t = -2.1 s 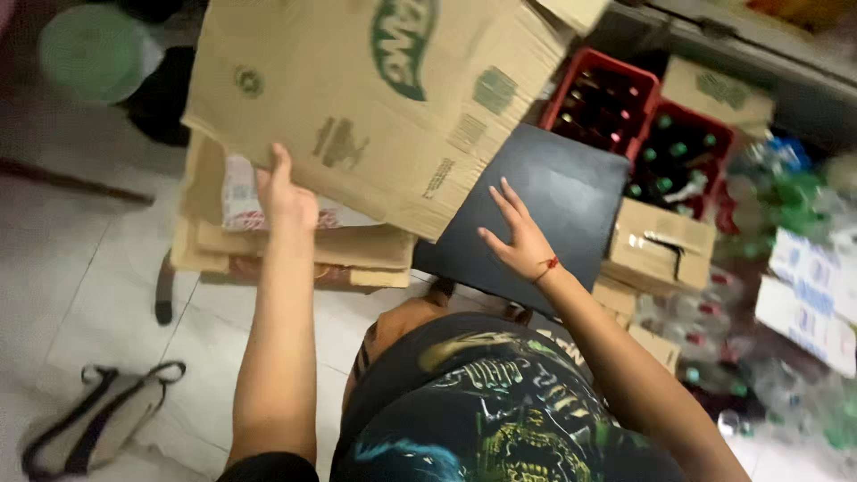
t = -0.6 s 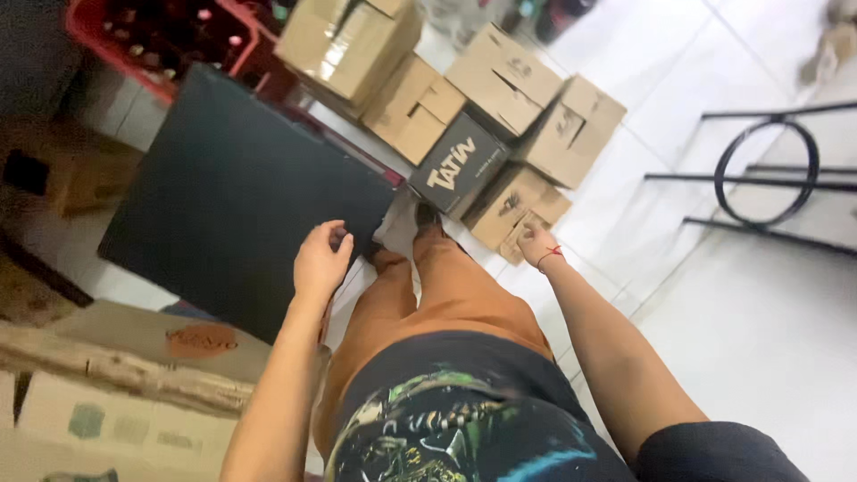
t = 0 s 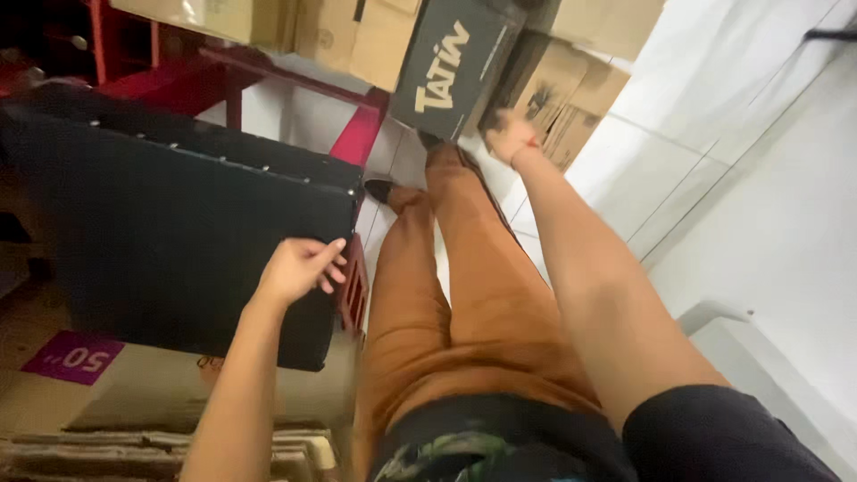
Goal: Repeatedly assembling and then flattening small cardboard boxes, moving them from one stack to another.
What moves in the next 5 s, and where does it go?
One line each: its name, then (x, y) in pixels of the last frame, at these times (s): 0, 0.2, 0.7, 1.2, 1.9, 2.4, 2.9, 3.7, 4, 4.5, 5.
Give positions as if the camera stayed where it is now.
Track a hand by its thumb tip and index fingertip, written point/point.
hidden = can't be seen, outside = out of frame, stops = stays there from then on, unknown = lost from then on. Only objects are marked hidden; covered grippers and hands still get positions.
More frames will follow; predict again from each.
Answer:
black and brown Tatin box: (453, 64) (453, 64) (456, 78) (464, 84) outside outside outside outside outside outside outside
left hand: (343, 248)/(343, 268) (341, 252)/(345, 278) (343, 265)/(347, 290) (336, 245)/(335, 275) outside outside outside outside outside (207, 460)/outside outside
right hand: (489, 136)/(497, 118) (484, 90)/(497, 64) (518, 45)/(515, 34) (533, 74)/(534, 64) (125, 447)/outside (185, 404)/(100, 416) outside/(21, 361) outside (62, 442)/(7, 377) (98, 415)/outside outside

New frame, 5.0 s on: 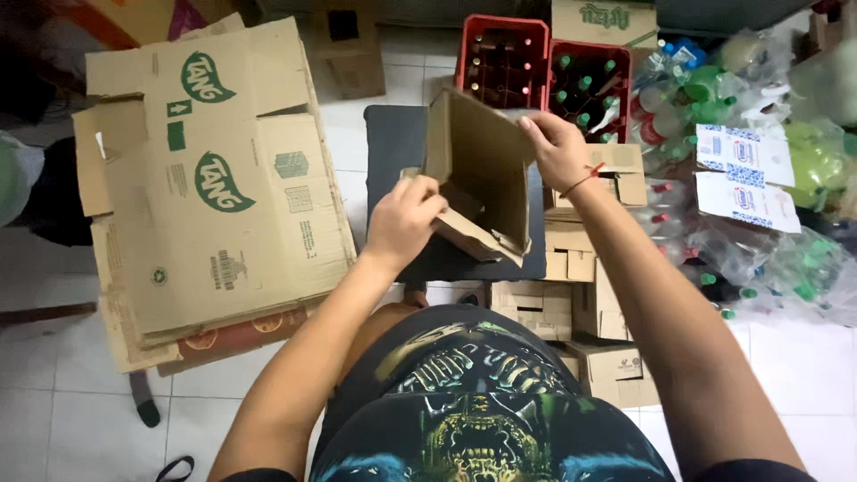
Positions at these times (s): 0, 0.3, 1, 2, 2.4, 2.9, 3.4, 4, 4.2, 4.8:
black and brown Tatin box: (475, 181) (466, 165) (491, 100) (231, 196) (227, 202) (206, 180) stops
taped brown box with green print: (613, 174) (613, 174) (613, 174) (613, 174) (613, 174) (613, 174) (613, 174) (608, 180) (647, 167) (571, 190)
left hand: (446, 210)/(439, 210) (439, 201)/(430, 199) (386, 173)/(328, 132) (224, 229)/(188, 216) (295, 231)/(255, 203) (460, 213)/(459, 172) (518, 250)/(506, 188) (511, 254)/(491, 190) (512, 251)/(493, 187) (469, 146)/(473, 114)
right hand: (523, 121)/(515, 121) (527, 202)/(522, 158) (564, 122)/(570, 99) (381, 231)/(379, 212) (478, 253)/(480, 238) (532, 296)/(536, 286) (546, 253)/(555, 252) (583, 203)/(579, 192) (587, 192)/(600, 190) (498, 241)/(515, 225)

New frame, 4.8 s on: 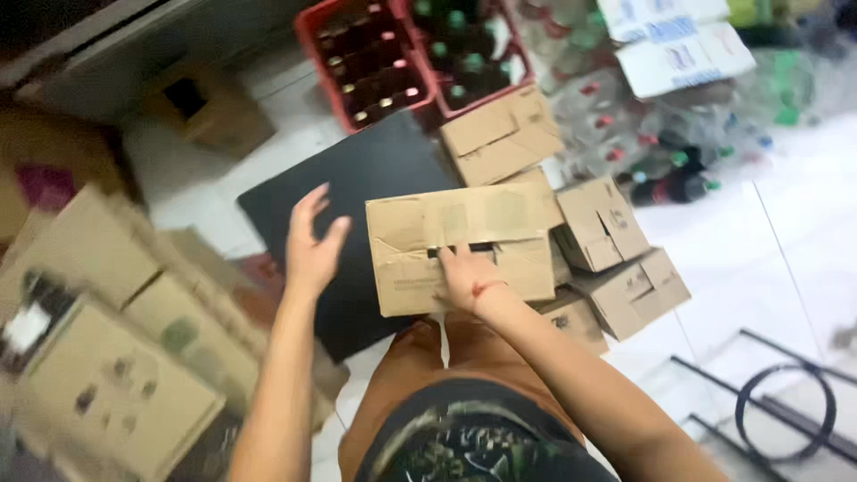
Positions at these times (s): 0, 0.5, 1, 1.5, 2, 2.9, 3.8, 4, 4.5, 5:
taped brown box with green print: (462, 248) (384, 258) (390, 240) (362, 243) (360, 229) (371, 259) (381, 254) (370, 247) (366, 240) (337, 191)
left hand: (350, 219)/(334, 184) (365, 260)/(361, 227) (363, 212)/(364, 209) (267, 216)/(248, 200) (211, 264)/(251, 245) (352, 344)/(297, 303) (372, 348)/(347, 332) (355, 348)/(333, 340) (341, 350)/(261, 313) (287, 304)/(286, 320)
right hand: (435, 290)/(445, 259) (399, 286)/(392, 279) (410, 284)/(404, 282) (418, 214)/(421, 195) (450, 147)/(438, 173) (424, 260)/(406, 204) (406, 183)/(385, 183) (404, 165)/(378, 160) (456, 225)/(450, 214) (363, 246)/(369, 216)

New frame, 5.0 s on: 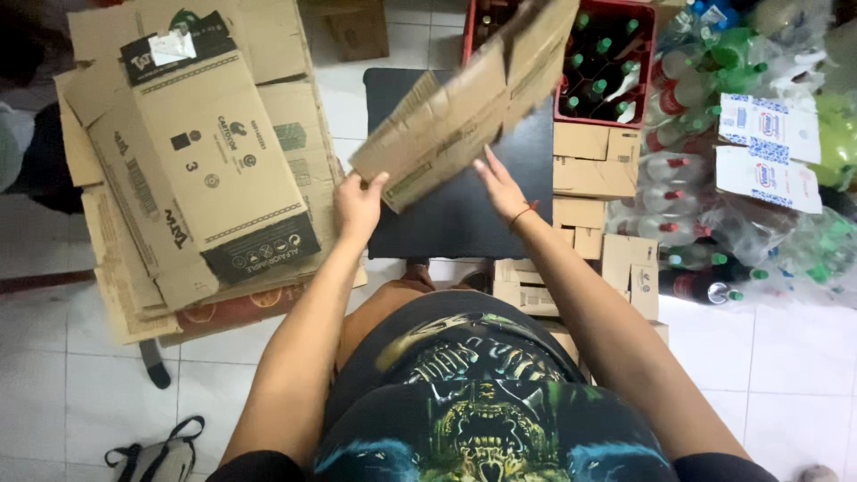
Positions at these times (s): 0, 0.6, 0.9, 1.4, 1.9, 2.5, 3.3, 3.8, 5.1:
taped brown box with green print: (462, 114) (216, 134) (237, 154) (195, 139) stops
Viñas de Balbo wine box: (629, 276) (629, 276) (629, 276) (629, 276) (629, 276) (629, 276) (648, 285) (771, 286) (470, 141)
left hand: (385, 173)/(373, 188) (141, 260)/(146, 262) (191, 263)/(186, 275) (255, 214)/(178, 180) (501, 229)/(516, 188) (559, 240)/(563, 224) (560, 236)/(550, 233) (553, 237)/(556, 226) (445, 140)/(447, 77)
right hand: (478, 160)/(487, 143) (211, 187)/(170, 134) (255, 225)/(229, 196) (457, 206)/(455, 168) (595, 332)/(613, 327) (597, 323)/(603, 323) (618, 293)/(617, 286) (696, 284)/(698, 283) (481, 186)/(468, 179)

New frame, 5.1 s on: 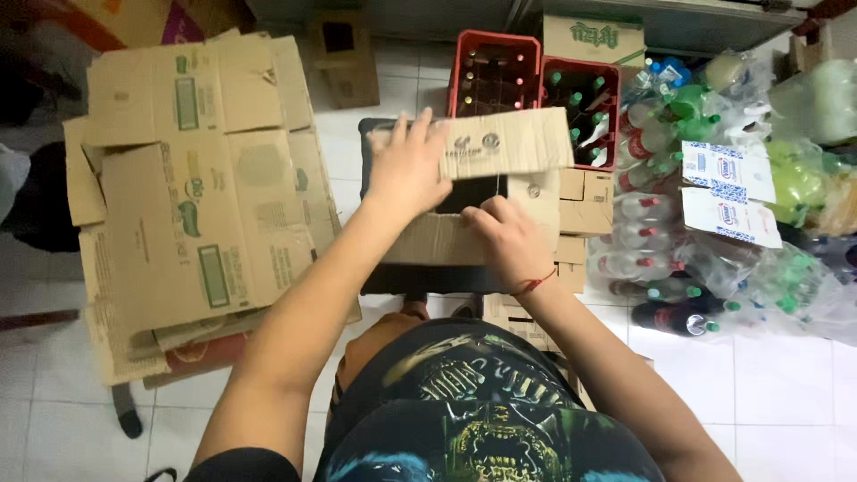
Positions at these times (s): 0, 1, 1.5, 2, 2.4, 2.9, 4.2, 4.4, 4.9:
Viñas de Balbo wine box: (469, 187) (464, 149) (460, 149) (486, 142) (491, 133) (493, 130) (482, 178) (489, 176) (484, 168)
left hand: (442, 185)/(444, 130) (412, 69)/(402, 31) (361, 106)/(365, 130) (345, 93)/(371, 96) (364, 112)/(360, 81) (378, 189)/(365, 124) (464, 165)/(457, 115) (467, 107)/(446, 100) (360, 192)/(348, 141)
right hand: (476, 225)/(464, 219) (476, 233)/(471, 226) (572, 126)/(564, 130) (581, 113)/(559, 101) (629, 92)/(588, 73) (628, 134)/(580, 113) (460, 239)/(495, 181) (471, 232)/(497, 195) (614, 200)/(637, 174)

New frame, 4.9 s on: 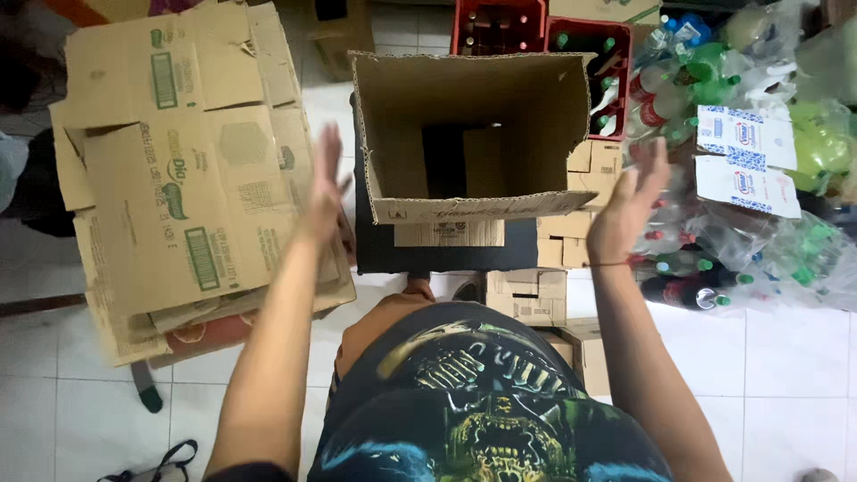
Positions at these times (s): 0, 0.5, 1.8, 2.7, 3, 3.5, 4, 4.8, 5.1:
Viñas de Balbo wine box: (471, 141) (458, 106) (165, 191) (319, 96) stops
small plain brown box: (562, 238) (562, 238) (562, 238) (562, 238) (562, 238) (562, 238) (561, 245) (669, 195) (510, 213)
left hand: (337, 171)/(328, 116) (399, 175)/(385, 148) (139, 285)/(105, 315) (512, 225)/(525, 198) (525, 226)/(536, 201) (537, 222)/(540, 210) (539, 222)/(536, 214) (557, 167)/(575, 130) (454, 199)/(484, 166)
right hand: (610, 172)/(636, 142) (516, 134)/(508, 108) (275, 269)/(238, 234) (531, 282)/(548, 276) (508, 321)/(513, 324) (527, 256)/(525, 256) (530, 268)/(531, 265) (562, 221)/(554, 221) (466, 207)/(463, 209)

